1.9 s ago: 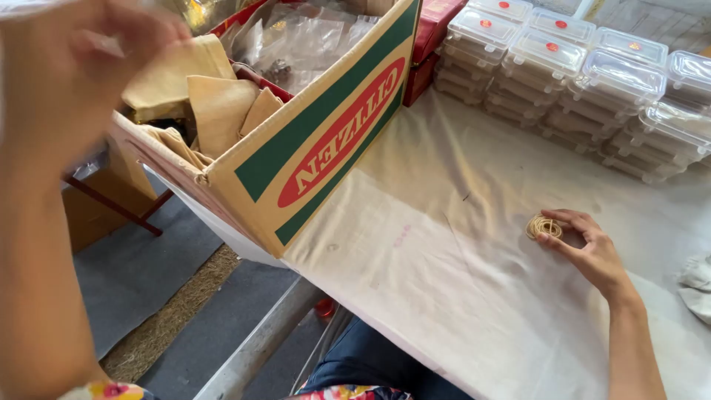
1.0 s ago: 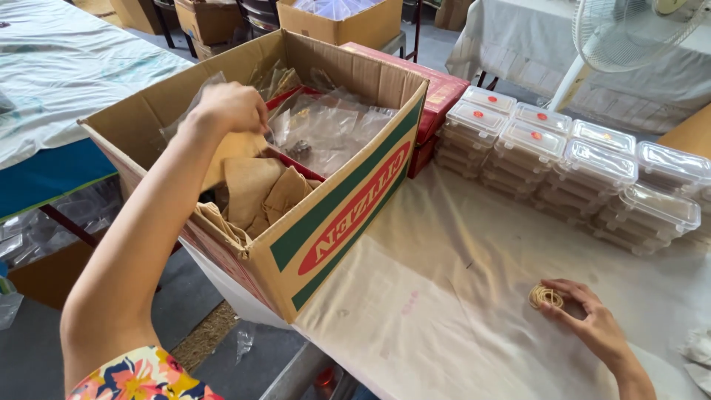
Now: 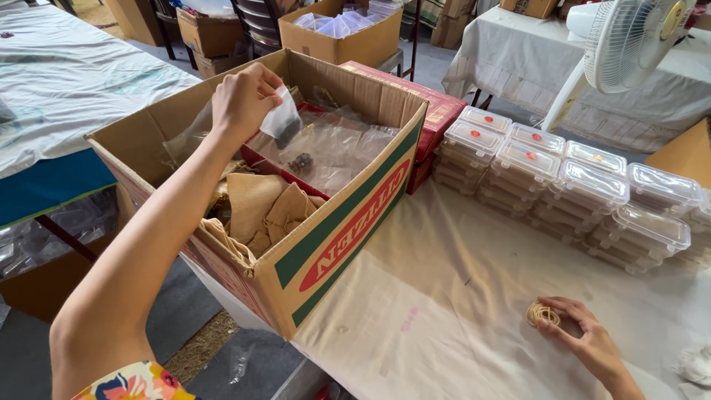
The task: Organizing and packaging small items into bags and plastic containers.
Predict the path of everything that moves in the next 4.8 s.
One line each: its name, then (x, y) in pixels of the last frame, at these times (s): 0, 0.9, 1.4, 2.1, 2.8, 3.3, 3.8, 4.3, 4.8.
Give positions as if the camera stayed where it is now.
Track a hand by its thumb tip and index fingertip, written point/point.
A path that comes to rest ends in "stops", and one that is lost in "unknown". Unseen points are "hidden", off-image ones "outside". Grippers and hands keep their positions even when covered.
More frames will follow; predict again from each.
small clear zip bag: hidden hidden hidden hidden (289, 62) (570, 288) (554, 297) (567, 311) (565, 314)
small bag of black beads: (282, 120) (327, 157) stops
long clear plastic bag: hidden (307, 66) (316, 87) (316, 87) (316, 87) (316, 87) hidden hidden hidden
left hand: (280, 100)/(277, 84) (293, 163)/(298, 127) (279, 183)/(260, 107) (244, 167)/(237, 145) (282, 84)/(281, 64) (553, 296)/(557, 286) (551, 293)/(537, 277) (574, 339)/(590, 291) (564, 335)/(586, 291)
right hand: (543, 324)/(542, 302) (544, 324)/(544, 302) (545, 323)/(545, 302) (548, 323)/(547, 302) (546, 323)/(545, 302) (554, 310)/(546, 294) (570, 308)/(568, 304) (574, 309)/(584, 296) (573, 310)/(584, 312)

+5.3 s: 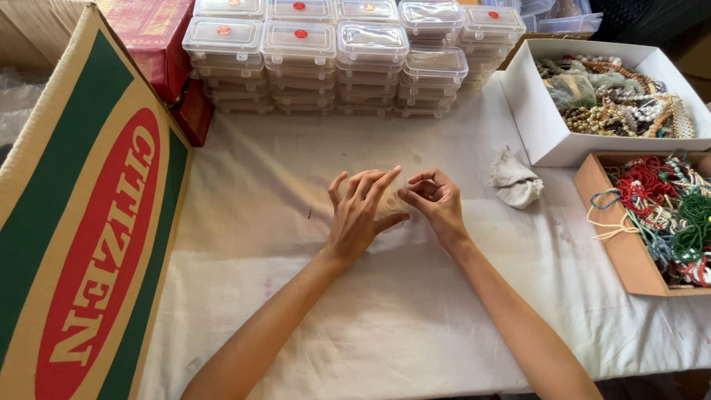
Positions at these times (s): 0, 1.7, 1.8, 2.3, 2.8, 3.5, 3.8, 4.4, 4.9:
coiled cream bead string: (390, 208) (390, 208) (390, 208) (390, 208) (390, 208) (415, 201) (425, 197) (420, 204) (413, 209)
small clear zip bag: (392, 200) (387, 200) (385, 197) (391, 201) (379, 188) (379, 188) (388, 200) (392, 199) (396, 200)
left hand: (410, 221)/(397, 169) (406, 222)/(384, 171) (405, 220)/(381, 167) (408, 218)/(387, 171) (399, 206)/(369, 165) (396, 206)/(370, 166) (401, 221)/(386, 177) (405, 220)/(387, 178) (403, 222)/(392, 182)
right hand: (404, 192)/(413, 183) (427, 363)/(403, 389) (418, 347)/(386, 374) (422, 194)/(418, 181) (407, 197)/(408, 175) (407, 217)/(397, 205) (424, 192)/(419, 180) (411, 197)/(411, 189) (417, 202)/(405, 189)

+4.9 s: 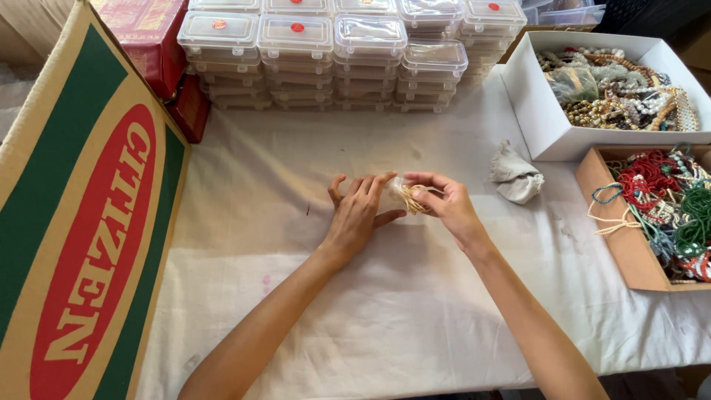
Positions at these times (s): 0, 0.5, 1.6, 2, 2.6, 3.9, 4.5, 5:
coiled cream bead string: (414, 199) (414, 197) (399, 191) (407, 193) (391, 192) (398, 194) (389, 175) (390, 177)
small clear zip bag: (397, 190) (399, 199) (386, 178) (393, 178) (392, 183) (397, 190) (389, 172) (389, 173)
left hand: (404, 212)/(392, 172) (404, 215)/(402, 179) (391, 192)/(388, 178) (396, 200)/(399, 182) (384, 188)/(379, 171) (389, 195)/(385, 175) (388, 189)/(374, 171) (387, 188)/(384, 182)
right hand: (417, 191)/(406, 179) (408, 198)/(415, 177) (405, 192)/(401, 177) (404, 192)/(408, 179) (404, 195)/(400, 180) (397, 197)/(398, 182) (406, 191)/(405, 176) (398, 190)/(403, 178)

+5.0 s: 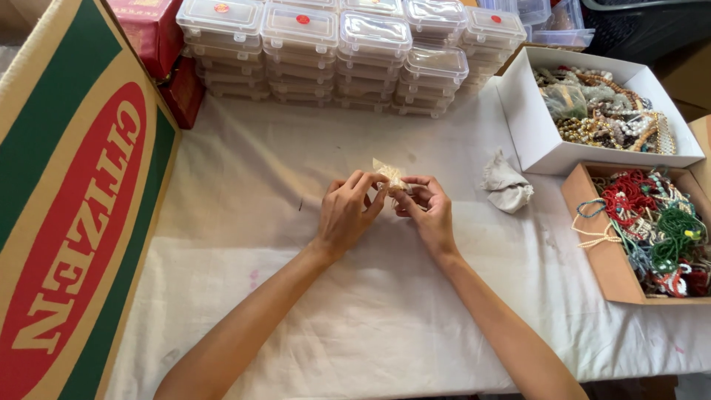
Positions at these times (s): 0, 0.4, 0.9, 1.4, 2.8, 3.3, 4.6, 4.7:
small clear zip bag: (389, 176) (390, 186) (389, 181) (380, 181) (394, 182) (392, 188) stops
left hand: (386, 190)/(384, 183) (396, 205)/(392, 191) (382, 186)/(373, 183) (391, 191)/(380, 166) (389, 194)/(380, 180) stops

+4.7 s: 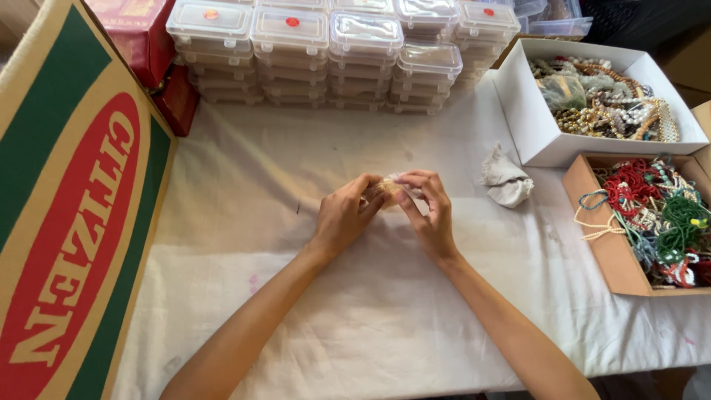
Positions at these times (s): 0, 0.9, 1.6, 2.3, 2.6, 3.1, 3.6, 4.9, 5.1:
coiled cream bead string: (389, 189) (380, 193) (378, 192) (421, 162) (421, 178) (412, 181) (387, 202) stops
small clear zip bag: (390, 187) (383, 189) (384, 190) (422, 162) (422, 174) (413, 178) (387, 194) stops
left hand: (388, 195)/(378, 181) (378, 186)/(372, 180) (378, 191)/(374, 182) (374, 185)/(357, 161) (374, 186)/(357, 164) (373, 184)/(361, 166) (387, 200)/(381, 188) (379, 189)/(373, 183) (381, 192)/(374, 187)
right hand: (399, 189)/(399, 178) (390, 193)/(398, 187) (381, 203)/(389, 189) (439, 167)/(442, 162) (437, 172)/(438, 169) (428, 176)/(430, 173) (394, 197)/(393, 190) (394, 200)/(399, 186) (395, 202)/(403, 190)

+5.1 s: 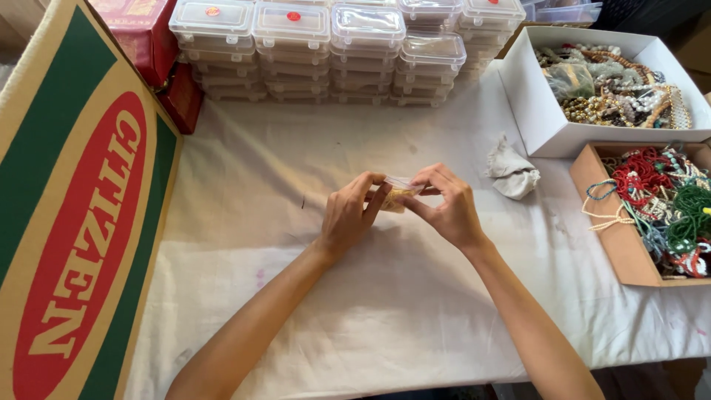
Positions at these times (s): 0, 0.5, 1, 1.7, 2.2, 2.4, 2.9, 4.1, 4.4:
left hand: (389, 187)/(382, 182) (390, 190)/(384, 182) (387, 193)/(377, 182) (390, 189)/(384, 184) (387, 190)/(383, 180) (390, 191)/(382, 183) (390, 187)/(384, 180) (394, 203)/(395, 180) (396, 199)/(391, 182)
right hand: (403, 197)/(411, 184) (397, 199)/(401, 191) (401, 193)/(409, 185) (404, 189)/(407, 174) (400, 193)/(400, 188) (405, 189)/(404, 181) (409, 189)/(411, 186) (414, 179)/(413, 174) (408, 194)/(403, 170)

